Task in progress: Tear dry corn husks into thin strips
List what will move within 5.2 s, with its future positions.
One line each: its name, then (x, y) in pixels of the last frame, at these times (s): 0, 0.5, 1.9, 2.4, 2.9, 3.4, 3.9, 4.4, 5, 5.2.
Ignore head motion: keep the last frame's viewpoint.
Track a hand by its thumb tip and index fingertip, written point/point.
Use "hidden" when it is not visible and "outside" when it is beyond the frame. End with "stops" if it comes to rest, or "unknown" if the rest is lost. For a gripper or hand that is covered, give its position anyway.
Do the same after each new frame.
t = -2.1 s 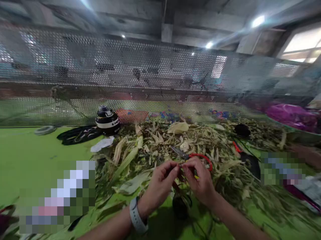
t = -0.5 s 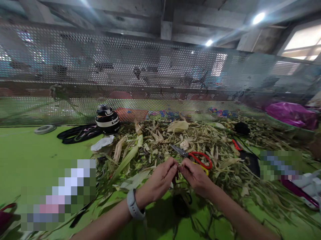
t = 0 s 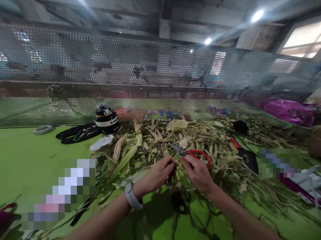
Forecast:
dry corn husk strips: (178, 164) (176, 168) (182, 177) (182, 161) (177, 160) stops
left hand: (176, 163)/(176, 170) (176, 162)/(175, 170) (177, 188)/(181, 176) (173, 161)/(173, 159) (176, 163)/(175, 162) (175, 160)/(171, 163) (176, 160)/(171, 168) (175, 161)/(177, 161) (173, 157)/(178, 163) (175, 159)/(179, 163)
right hand: (182, 159)/(188, 169) (179, 167)/(176, 163) (199, 144)/(199, 152) (199, 147)/(197, 156) (182, 159)/(184, 167) (183, 158)/(182, 165) (183, 156)/(186, 165) (183, 156)/(184, 165) (180, 161)/(180, 166) (181, 161)/(180, 165)

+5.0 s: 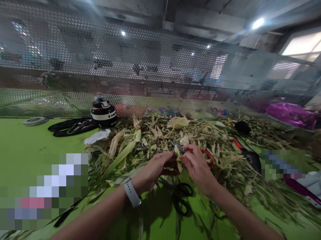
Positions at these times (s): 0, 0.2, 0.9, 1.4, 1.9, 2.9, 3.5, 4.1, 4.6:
left hand: (175, 152)/(180, 160) (178, 155)/(181, 160) (182, 161)/(185, 157) (183, 161)/(183, 160) (177, 156)/(177, 158) (182, 166)/(184, 167) (178, 158)/(178, 160) (184, 166)/(182, 171) (184, 167)/(183, 169)
right hand: (183, 157)/(182, 163) (183, 157)/(182, 163) (183, 157)/(185, 163) (182, 157)/(184, 165) (182, 168)/(175, 165) (182, 158)/(187, 152) (182, 164)/(181, 157) (181, 163)/(184, 161) (179, 160)/(185, 163)

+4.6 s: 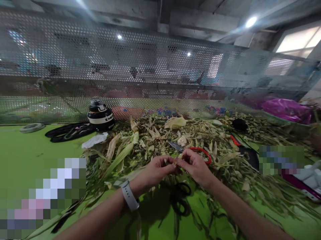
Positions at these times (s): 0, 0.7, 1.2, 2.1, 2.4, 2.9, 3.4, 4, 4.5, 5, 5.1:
dry corn husk strips: (175, 162) (172, 163) (170, 171) (175, 164) (171, 167) (165, 177) (163, 184) (162, 187) stops
left hand: (180, 166)/(180, 168) (176, 167)/(174, 173) (176, 173)/(172, 179) (175, 169)/(178, 165) (170, 175)/(172, 177) (161, 182)/(168, 181) (157, 187)/(166, 185) (155, 195)/(162, 194) stops
right hand: (176, 160)/(182, 162) (179, 167)/(169, 155) (175, 173)/(172, 173) (177, 164)/(177, 171) (175, 170)/(173, 172) (171, 180)/(167, 178) (171, 188)/(168, 193) (170, 192)/(162, 194) (171, 190)/(165, 188) (171, 195)/(168, 192) (169, 192)/(166, 188)

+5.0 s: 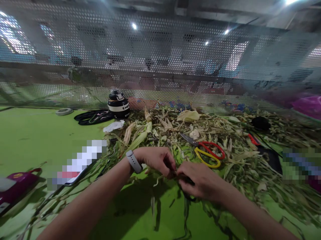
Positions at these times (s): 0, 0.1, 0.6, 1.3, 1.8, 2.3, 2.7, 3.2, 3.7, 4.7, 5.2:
dry corn husk strips: (176, 175) (175, 175) (174, 176) (193, 149) (191, 152) (191, 151) (189, 147) (188, 146) (190, 147) (189, 151) (191, 149)
left hand: (168, 178)/(176, 179) (169, 180)/(176, 180) (167, 180)/(174, 182) (197, 150)/(204, 158) (191, 150)/(193, 151) (191, 149)/(195, 152) (190, 147)/(193, 149) (190, 145)/(190, 154) (193, 151)/(188, 159) (189, 152)/(186, 161) (192, 151)/(189, 157)
right hand: (183, 182)/(180, 180) (181, 179)/(177, 175) (183, 178)/(177, 180) (198, 152)/(194, 148) (194, 155)/(190, 151) (195, 156)/(190, 152) (196, 157)/(189, 151) (195, 157)/(191, 148) (197, 150)/(192, 148) (195, 151)/(194, 154) (196, 149)/(194, 151)

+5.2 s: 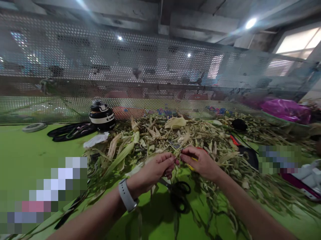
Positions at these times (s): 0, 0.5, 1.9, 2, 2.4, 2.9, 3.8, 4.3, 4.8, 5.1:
dry corn husk strips: (177, 157) (176, 156) (179, 156) (177, 152) (166, 144) (160, 142) (162, 145) (168, 154) stops
left hand: (178, 159)/(176, 166) (176, 160)/(172, 168) (176, 156)/(176, 164) (173, 153)/(174, 160) (162, 145)/(166, 149) (160, 141)/(162, 144) (160, 143)/(161, 146) (163, 149)/(163, 153) (165, 150)/(167, 154) (164, 149)/(164, 152)
right hand: (182, 157)/(181, 159) (180, 156)/(181, 162) (186, 146)/(184, 157) (192, 142)/(189, 152) (192, 143)/(191, 151) (183, 159)/(177, 152) (192, 142)/(192, 141) (207, 144)/(207, 144) (183, 155)/(180, 153) (173, 153)/(176, 158)

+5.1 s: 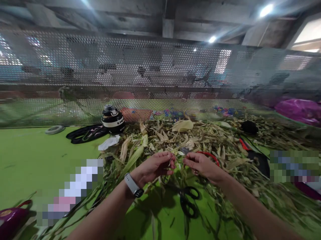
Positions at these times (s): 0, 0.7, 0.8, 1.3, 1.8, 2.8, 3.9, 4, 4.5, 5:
dry corn husk strips: (179, 160) (179, 165) (179, 165) (181, 167) (198, 183) (169, 155) (145, 121) (151, 124) (175, 157) (179, 163)
left hand: (174, 156)/(174, 159) (180, 162)/(177, 168) (181, 162)/(176, 169) (179, 166)/(176, 176) (190, 205)/(198, 219) (164, 145)/(165, 149) (148, 132)/(148, 131) (153, 134)/(154, 135) (175, 151)/(174, 158) (170, 169)/(175, 174)
right hand: (183, 160)/(185, 165) (181, 168)/(185, 171) (182, 167)/(185, 170) (183, 161)/(188, 164) (198, 168)/(197, 170) (180, 166)/(180, 170) (177, 232)/(172, 228) (175, 224)/(168, 220) (179, 162)/(179, 168) (189, 165)/(187, 169)

